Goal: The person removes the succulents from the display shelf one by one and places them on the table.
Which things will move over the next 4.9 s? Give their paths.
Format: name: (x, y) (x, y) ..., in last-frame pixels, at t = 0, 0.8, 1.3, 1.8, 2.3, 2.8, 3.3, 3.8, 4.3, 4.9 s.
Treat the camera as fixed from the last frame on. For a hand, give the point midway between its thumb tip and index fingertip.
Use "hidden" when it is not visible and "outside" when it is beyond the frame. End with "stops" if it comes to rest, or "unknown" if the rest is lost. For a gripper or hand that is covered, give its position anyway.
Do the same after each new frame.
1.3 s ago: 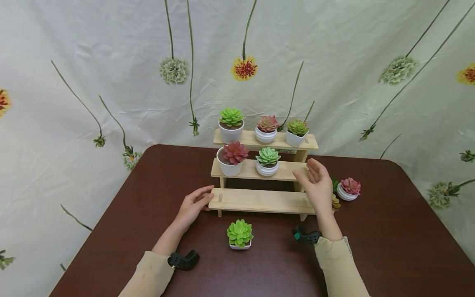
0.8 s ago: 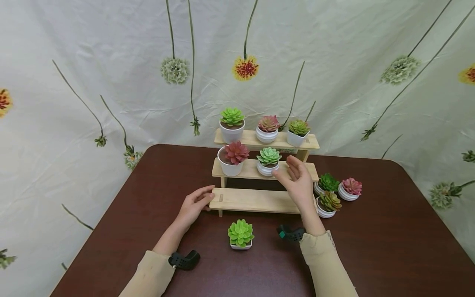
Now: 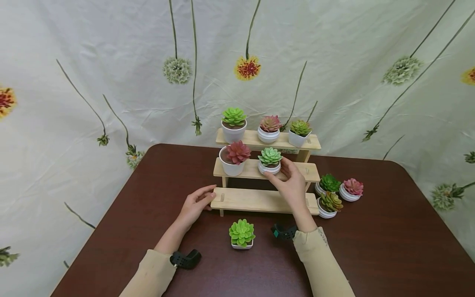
pale mint succulent in round ribbed white pot: (269, 162) (274, 166) (272, 181) (274, 194) (272, 208) (272, 221) (271, 227) (270, 229) stops
right hand: (263, 164) (266, 168) (265, 183) (267, 197) (264, 210) (265, 222) (264, 227) (262, 230) (262, 228) (268, 204)

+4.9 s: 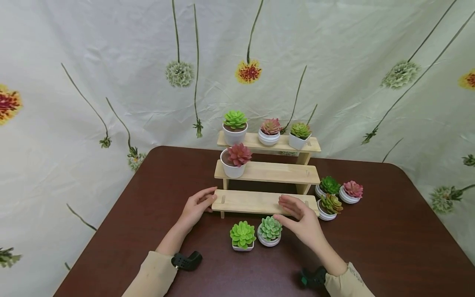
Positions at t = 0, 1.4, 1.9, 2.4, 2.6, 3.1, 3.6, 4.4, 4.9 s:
dark red succulent in tall round white pot: (235, 160) (235, 160) (235, 160) (236, 160) (236, 161) (241, 161) (262, 166) (315, 178) (342, 185)
right hand: (268, 206) (244, 163) (232, 159) (229, 159) (228, 159) (233, 159) (254, 164) (306, 176) (333, 183)

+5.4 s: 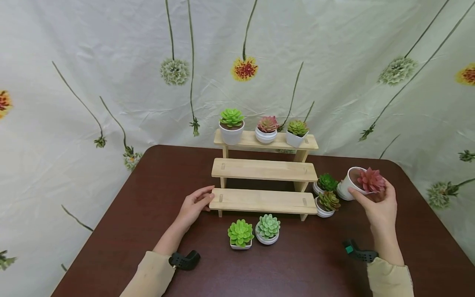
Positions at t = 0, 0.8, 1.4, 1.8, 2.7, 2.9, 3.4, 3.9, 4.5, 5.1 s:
dark red succulent in tall round white pot: (363, 182) (380, 192) (379, 198) (376, 192) (374, 187) stops
right hand: (355, 183) (373, 189) (370, 196) (369, 193) (375, 188) (378, 184) (374, 164) (348, 141) (307, 134) (293, 133)

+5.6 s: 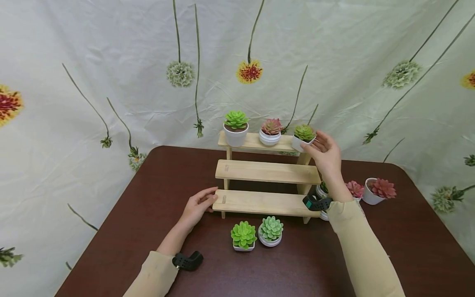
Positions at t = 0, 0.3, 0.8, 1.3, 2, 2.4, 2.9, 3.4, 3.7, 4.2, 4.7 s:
olive green succulent in square white pot: (303, 138) (313, 144) (336, 159) (356, 179) (362, 201) (362, 209) (363, 212) stops
right hand: (300, 137) (310, 142) (332, 159) (353, 182) (358, 203) (357, 209) (357, 213) (356, 213) (359, 209) (354, 193) (335, 168)

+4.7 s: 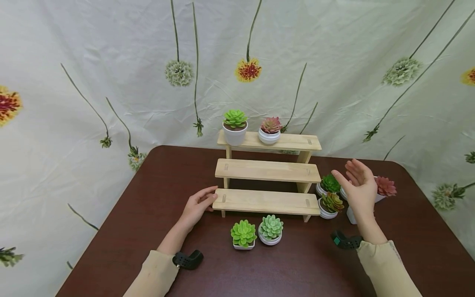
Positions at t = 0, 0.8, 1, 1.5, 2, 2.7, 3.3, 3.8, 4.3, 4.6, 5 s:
pink-green succulent in round ribbed white pot: (270, 130) (270, 130) (270, 130) (270, 131) (270, 131) (282, 139) (296, 166) (297, 194) (300, 214) (301, 223) (299, 228)
right hand: (335, 166) (289, 140) (280, 137) (266, 132) (262, 131) (273, 142) (287, 169) (289, 195) (291, 216) (291, 225) (289, 230)

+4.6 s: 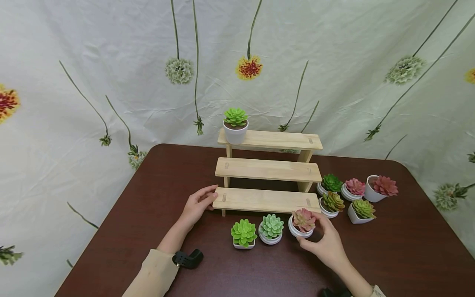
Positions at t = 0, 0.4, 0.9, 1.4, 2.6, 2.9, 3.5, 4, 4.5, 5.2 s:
bright green succulent in tall round white pot: (235, 125) (235, 125) (235, 125) (235, 125) (235, 125) (235, 125) (235, 125) (236, 126) (236, 126) (248, 129)
right hand: (291, 224) (290, 229) (290, 229) (289, 211) (264, 144) (254, 137) (237, 130) (229, 126) (228, 127) (241, 130)

